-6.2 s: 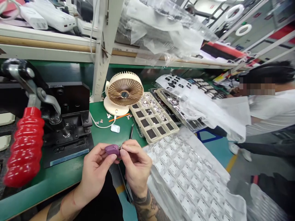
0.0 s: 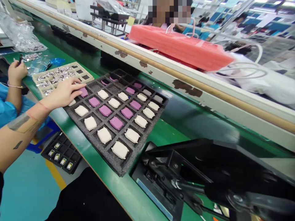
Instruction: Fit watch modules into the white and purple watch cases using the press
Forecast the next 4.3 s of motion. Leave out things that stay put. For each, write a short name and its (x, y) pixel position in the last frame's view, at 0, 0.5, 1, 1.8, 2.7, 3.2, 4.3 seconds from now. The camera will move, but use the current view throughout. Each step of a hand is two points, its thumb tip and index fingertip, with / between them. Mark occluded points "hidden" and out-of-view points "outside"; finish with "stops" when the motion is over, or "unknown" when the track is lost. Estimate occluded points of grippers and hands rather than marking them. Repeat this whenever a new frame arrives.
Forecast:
purple watch case: (105, 82) (105, 81) (132, 173) hidden outside outside outside
left hand: (83, 90)/(86, 87) (104, 83)/(109, 81) (130, 159)/(133, 154) outside outside outside outside

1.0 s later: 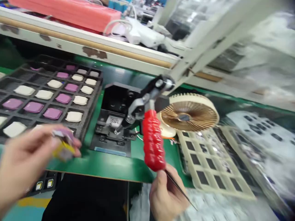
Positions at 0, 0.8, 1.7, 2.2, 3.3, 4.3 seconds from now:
purple watch case: (64, 142) hidden (131, 162) (131, 163) (132, 166) (143, 173)
black tweezers: (180, 188) (136, 191) (157, 191) (160, 194) (157, 181) outside
left hand: (64, 133)/(70, 128) (136, 161)/(139, 153) (135, 164)/(137, 154) (137, 167)/(137, 153) (137, 172)/(139, 157) (144, 176)/(141, 160)
right hand: (158, 167)/(159, 163) (131, 169)/(132, 168) (148, 183)/(151, 179) (147, 181)/(149, 179) (155, 179)/(147, 178) outside

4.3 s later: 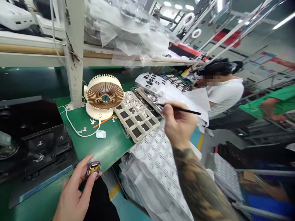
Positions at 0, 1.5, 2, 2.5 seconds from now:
black tweezers: (181, 109) hidden (117, 140) (117, 140)
right hand: (168, 106)/(166, 110) (136, 111)/(132, 109) (145, 108)/(140, 106) (157, 104)/(157, 104)

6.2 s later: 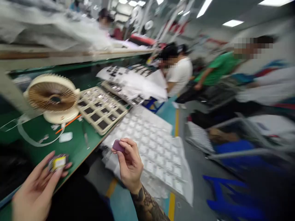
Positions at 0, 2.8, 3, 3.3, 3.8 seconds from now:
purple watch case: (58, 163) (22, 193) outside (2, 196) (13, 187)
purple watch back cover: (118, 146) (21, 191) outside (2, 194) (13, 186)
left hand: (63, 161)/(56, 148) (26, 193)/(15, 186) outside (6, 200)/outside (12, 197)/outside

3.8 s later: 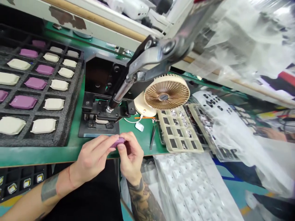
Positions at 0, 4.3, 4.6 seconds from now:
black tweezers: (153, 135) (152, 126) (150, 139)
right hand: (119, 141)/(115, 139) (152, 135)/(152, 127) (155, 138)/(149, 134)

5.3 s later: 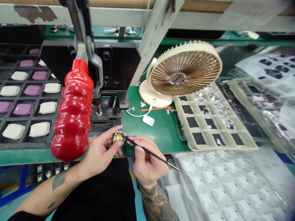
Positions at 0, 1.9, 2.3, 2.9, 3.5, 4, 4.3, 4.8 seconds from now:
purple watch case: (119, 137) hidden hidden hidden (137, 151) (140, 159) (136, 160) (140, 167)
black tweezers: (150, 153) (172, 134) stops
purple watch back cover: hidden hidden hidden (285, 100) (159, 151) (151, 157) (147, 161) (141, 166)
right hand: (134, 145)/(133, 141) (183, 136)/(175, 129) (277, 101)/(271, 98) (286, 101)/(273, 98) (160, 148)/(160, 150) (144, 159)/(145, 163) (139, 163)/(146, 166) (144, 176)/(141, 165)

